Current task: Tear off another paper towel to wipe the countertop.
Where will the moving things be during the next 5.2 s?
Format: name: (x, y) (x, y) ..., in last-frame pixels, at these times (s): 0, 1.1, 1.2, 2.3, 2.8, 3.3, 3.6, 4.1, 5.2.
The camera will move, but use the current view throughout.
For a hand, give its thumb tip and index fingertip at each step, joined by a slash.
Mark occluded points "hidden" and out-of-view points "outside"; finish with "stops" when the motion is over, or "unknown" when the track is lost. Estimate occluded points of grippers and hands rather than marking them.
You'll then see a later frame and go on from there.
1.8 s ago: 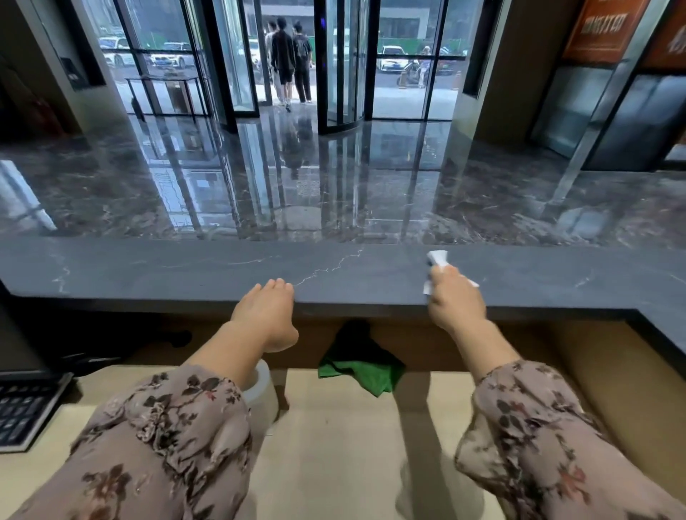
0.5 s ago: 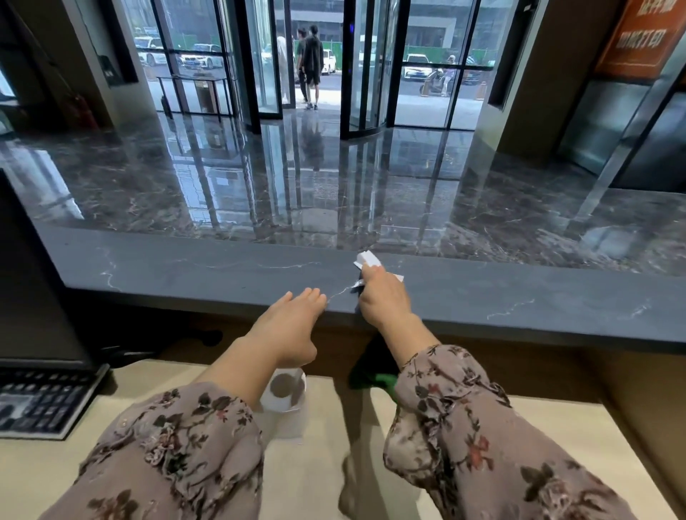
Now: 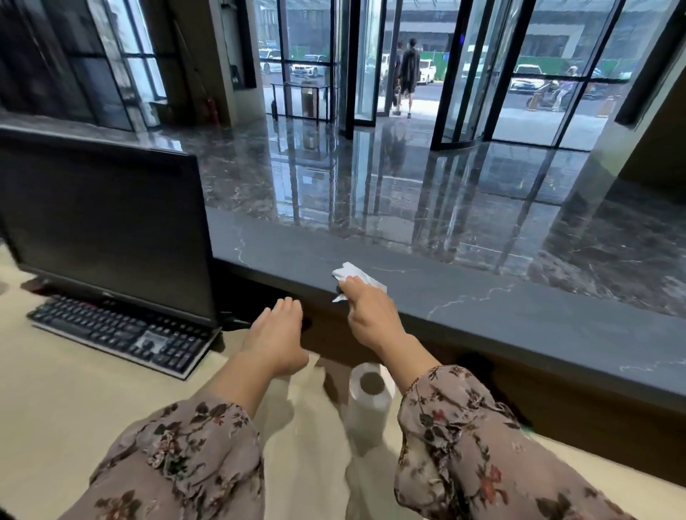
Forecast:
white paper towel: (355, 279) (299, 281) (314, 285) (579, 361) (643, 330) (591, 336) (568, 329) (556, 330) (553, 345)
left hand: (295, 345)/(300, 304) (308, 325)/(307, 291) (325, 325)/(329, 302) unknown
right hand: (355, 295)/(338, 285) (321, 308)/(295, 303) (336, 312)/(311, 309) (613, 408)/(565, 379) (619, 352)/(605, 328) (556, 348)/(558, 314) (541, 336)/(542, 311) (546, 328)/(551, 311) (558, 345)/(553, 327)

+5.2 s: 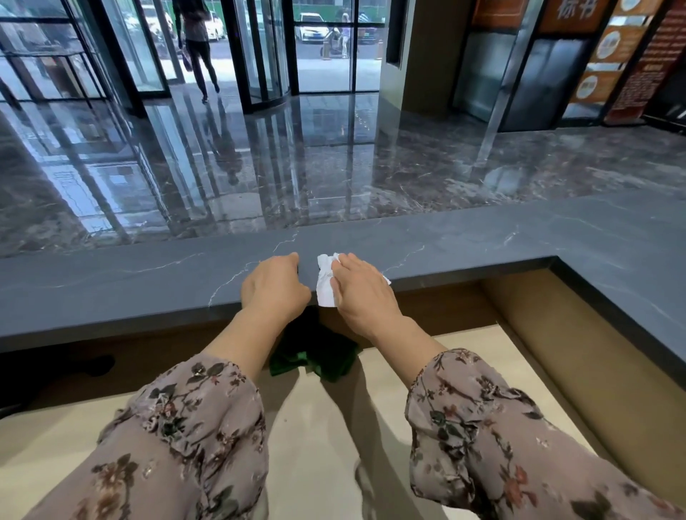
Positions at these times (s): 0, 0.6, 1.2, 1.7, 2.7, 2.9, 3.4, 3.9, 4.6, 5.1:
white paper towel: (334, 277) (479, 245) (430, 230) (472, 218) (499, 221) (468, 236) (465, 256) (546, 254) (429, 274) (375, 283)
left hand: (287, 285)/(296, 276) (325, 293)/(325, 280) (382, 269)/(368, 258) (374, 272)/(367, 251) (367, 271)/(365, 248) (368, 271)/(365, 250) (369, 271)/(365, 250) (372, 271)/(365, 252) (333, 281)/(356, 252) (335, 286)/(357, 255)
right hand: (335, 275)/(332, 261) (490, 257)/(492, 240) (440, 247)/(434, 228) (467, 234)/(471, 221) (512, 234)/(499, 219) (483, 242)/(473, 236) (487, 292)/(481, 279) (536, 265)/(537, 266) (411, 279)/(413, 275) (387, 273)/(384, 278)

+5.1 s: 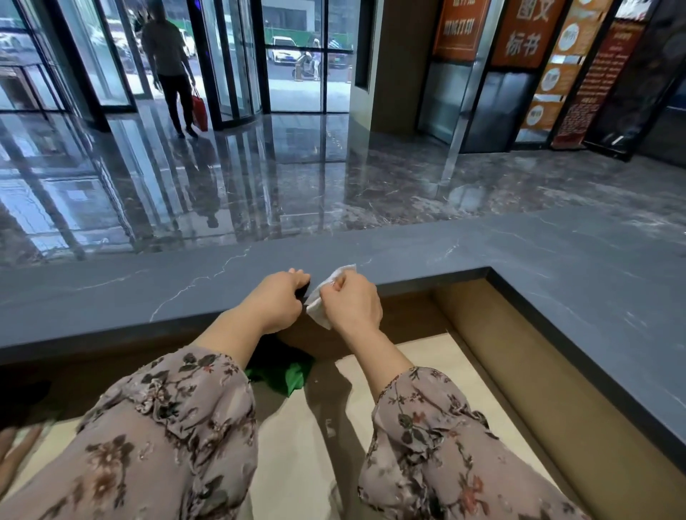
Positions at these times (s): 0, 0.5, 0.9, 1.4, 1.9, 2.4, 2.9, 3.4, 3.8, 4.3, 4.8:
white paper towel: (323, 295) (523, 232) (538, 262) (542, 262) (619, 260) (600, 258) (563, 254) (664, 258) (563, 251) (562, 249) (582, 235)
left hand: (283, 298)/(307, 268) (324, 293)/(326, 277) (440, 291)/(444, 256) (530, 294)/(522, 277) (541, 290)/(523, 280) (540, 291)/(524, 276) (538, 291)/(523, 284) (544, 294)/(524, 282) (553, 303)/(528, 288) (554, 306)/(531, 300) (557, 303)/(533, 298)
right hand: (333, 284)/(331, 290) (545, 249)/(529, 237) (538, 281)/(528, 273) (538, 283)/(525, 261) (606, 274)/(600, 273) (569, 267)/(573, 272) (560, 271)/(546, 256) (644, 268)/(644, 270) (549, 265)/(539, 262) (564, 264)/(542, 248) (573, 245)/(565, 244)

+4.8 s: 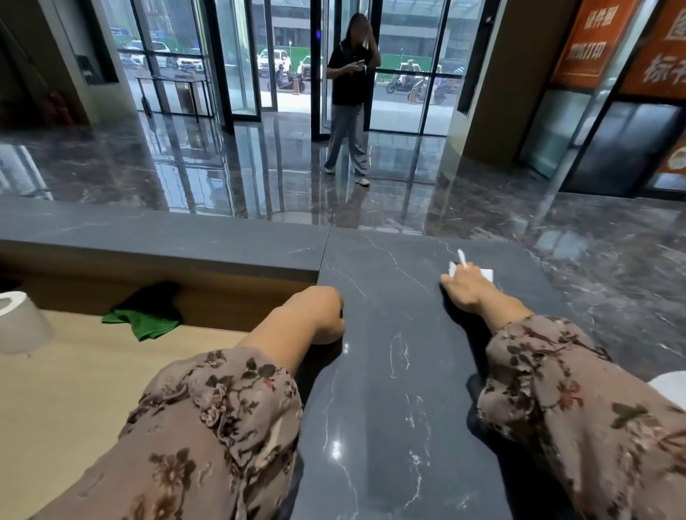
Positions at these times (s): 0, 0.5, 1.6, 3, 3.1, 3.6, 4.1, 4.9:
white paper towel: (468, 270) (350, 255) (341, 242) (343, 233) (363, 233) (491, 249) (395, 258) (401, 264)
right hand: (447, 277)/(455, 278) (338, 272)/(343, 263) (319, 251)/(327, 252) (352, 247)/(343, 236) (370, 247)/(361, 235) (497, 275)/(489, 261) (406, 286)/(386, 278) (418, 267)/(414, 263)

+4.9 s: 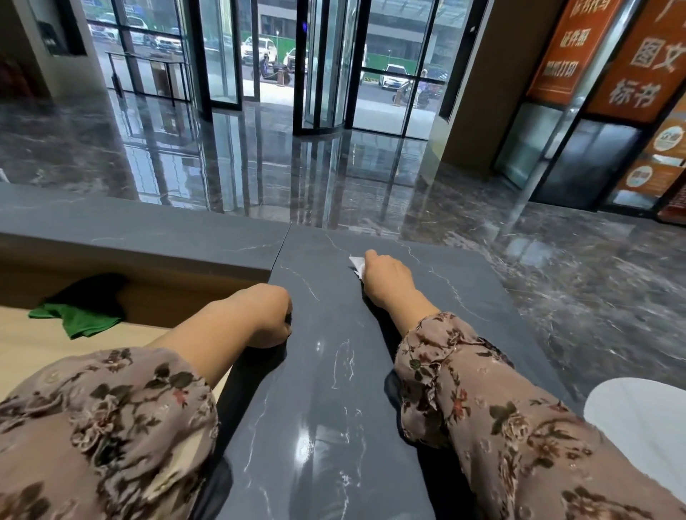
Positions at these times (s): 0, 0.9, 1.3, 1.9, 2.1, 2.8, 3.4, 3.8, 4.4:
white paper towel: (359, 266) (289, 285) (365, 297) (421, 323) (441, 333) (521, 370) (268, 342) (524, 406) hidden
left hand: (289, 324)/(281, 316) (258, 344)/(260, 339) (249, 354)/(260, 355) (253, 356)/(270, 344) (255, 350)/(272, 332) (231, 368)/(245, 380) (229, 379)/(237, 404) (243, 369)/(242, 376) (211, 398)/(231, 407)
right hand: (377, 270)/(373, 266) (303, 292)/(311, 285) (378, 312)/(375, 303) (397, 318)/(398, 311) (298, 320)/(300, 309) (534, 393)/(537, 385) (285, 369)/(287, 352) (542, 426)/(544, 415) (268, 405)/(279, 388)

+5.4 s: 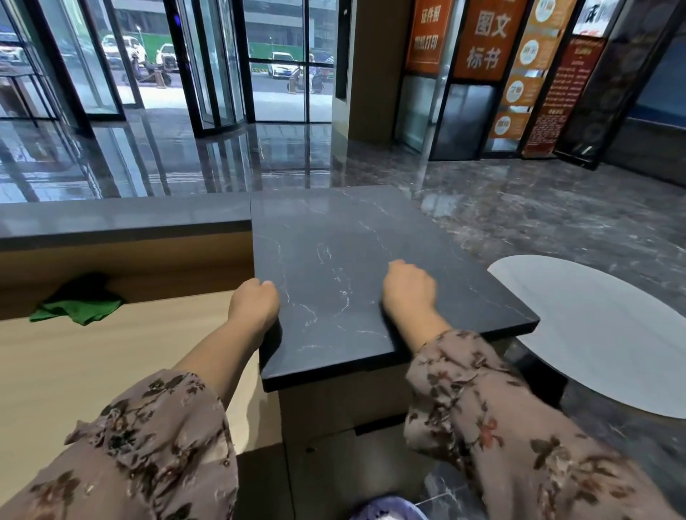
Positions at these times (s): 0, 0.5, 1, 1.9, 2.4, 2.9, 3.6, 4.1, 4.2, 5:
white paper towel: hidden (286, 286) (471, 272) (391, 298) hidden hidden hidden (271, 244) (269, 236) (249, 250)
left hand: (260, 287)/(270, 297) (259, 292)/(270, 297) (273, 302)/(269, 309) (275, 333)/(272, 335) (280, 332)/(274, 332) (281, 316)/(289, 330) (253, 293)/(271, 310) (237, 246)/(250, 260) (235, 243)/(250, 258) (219, 248)/(237, 258)
right hand: (403, 277)/(402, 270) (304, 298)/(298, 292) (487, 282)/(483, 274) (411, 306)/(399, 294) (479, 302)/(470, 295) (343, 338)/(336, 323) (413, 273)/(408, 269) (287, 245)/(283, 243) (283, 235)/(279, 234) (255, 238)/(252, 245)

